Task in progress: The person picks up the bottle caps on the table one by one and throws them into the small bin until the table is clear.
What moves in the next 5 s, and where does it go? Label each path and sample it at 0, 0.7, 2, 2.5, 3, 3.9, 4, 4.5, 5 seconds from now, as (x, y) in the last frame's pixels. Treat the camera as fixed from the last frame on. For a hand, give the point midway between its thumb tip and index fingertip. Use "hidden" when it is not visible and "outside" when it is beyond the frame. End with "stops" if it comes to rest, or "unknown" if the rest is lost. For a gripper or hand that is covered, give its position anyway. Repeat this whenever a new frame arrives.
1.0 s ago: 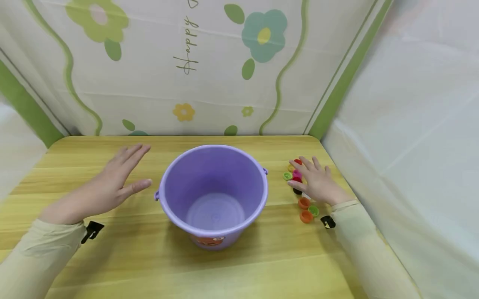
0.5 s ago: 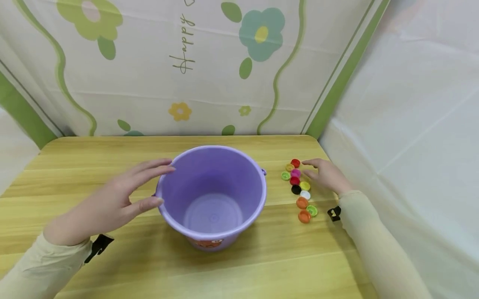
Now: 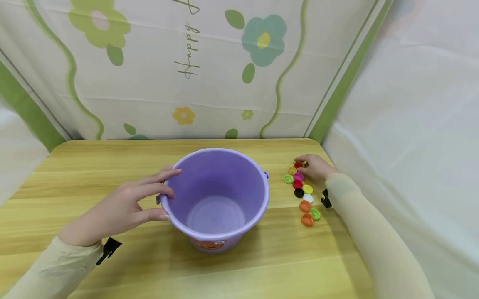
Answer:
red bottle cap: (299, 165) (306, 163) (266, 157) (237, 172) (218, 181) (214, 204) stops
left hand: (169, 212) (166, 214) (180, 168) (178, 166) stops
right hand: (297, 165) (303, 166) (260, 161) (232, 176) (212, 187) (233, 160) (246, 153) (296, 163) (309, 181)

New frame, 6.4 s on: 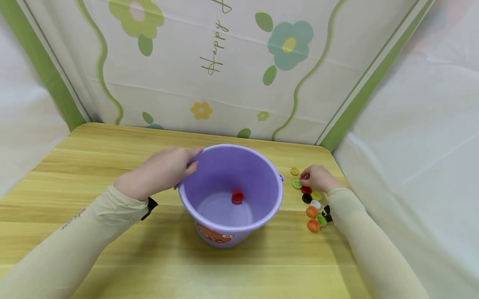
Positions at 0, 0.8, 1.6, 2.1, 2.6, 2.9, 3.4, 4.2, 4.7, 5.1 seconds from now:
magenta bottle cap: (305, 177) (302, 181) (307, 175) (310, 155) (295, 153) (281, 156) (258, 169) (245, 182) (248, 185) (248, 188)
left hand: (200, 157) (200, 157) (200, 156) (199, 156) (199, 157) (199, 157) (198, 157) (199, 157) (201, 157) (200, 192)
right hand: (302, 182) (300, 184) (303, 179) (305, 157) (288, 153) (274, 159) (254, 171) (239, 187) (243, 191) (243, 193)

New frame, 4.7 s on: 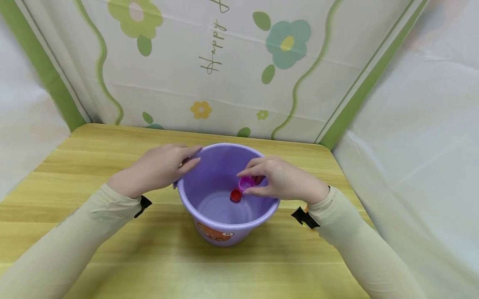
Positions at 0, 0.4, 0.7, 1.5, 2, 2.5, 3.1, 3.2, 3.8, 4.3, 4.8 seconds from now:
magenta bottle cap: (246, 184) (246, 187) (239, 220) stops
yellow bottle cap: (318, 194) (318, 194) (318, 194) (318, 194) (318, 194) (318, 194) (317, 192) (318, 192) (330, 182) (324, 162) (292, 159)
left hand: (200, 156) (199, 190) (188, 208) stops
right hand: (241, 189) (242, 192) (251, 183) (307, 170) (319, 190) (320, 197) (318, 194) (318, 194) (331, 184) (323, 163) (292, 162)

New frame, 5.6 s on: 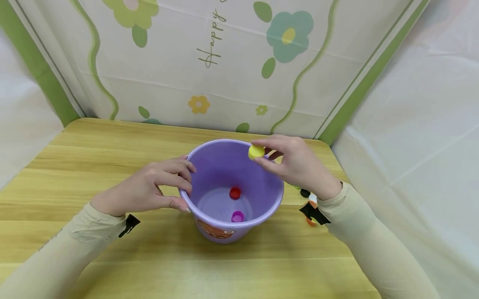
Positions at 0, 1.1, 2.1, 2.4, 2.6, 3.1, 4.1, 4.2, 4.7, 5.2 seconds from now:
yellow bottle cap: (256, 152) (231, 171) (224, 198) stops
orange bottle cap: (311, 206) (311, 206) (311, 206) (311, 206) (311, 206) (311, 206) (316, 198) (317, 195) (314, 179) (302, 170)
right hand: (253, 154) (231, 165) (290, 149) (304, 160) (307, 176) (308, 204) (312, 201) (313, 197) (309, 181) (297, 172)

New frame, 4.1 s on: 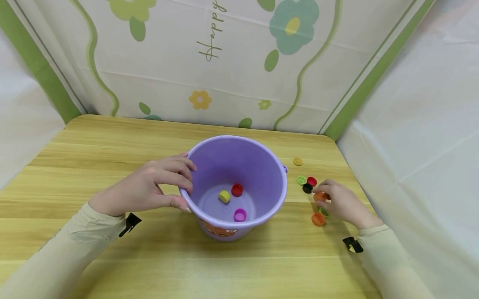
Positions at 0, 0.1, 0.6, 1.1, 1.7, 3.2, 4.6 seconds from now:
orange bottle cap: (320, 196) (322, 193) (319, 177) (306, 167) (289, 157) (264, 151) (240, 201)
right hand: (316, 199) (317, 195) (314, 178) (301, 170) (284, 159) (258, 155) (252, 160)

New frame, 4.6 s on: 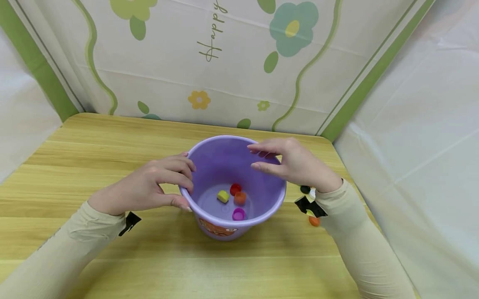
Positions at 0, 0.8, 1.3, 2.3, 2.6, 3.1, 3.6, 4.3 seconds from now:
orange bottle cap: (314, 220) (314, 220) (314, 220) (315, 219) (315, 219) (315, 219) (315, 206) (300, 177)
right hand: (252, 160) (302, 166) (311, 202) (313, 222) (313, 222) (312, 222) (314, 207) (297, 179)

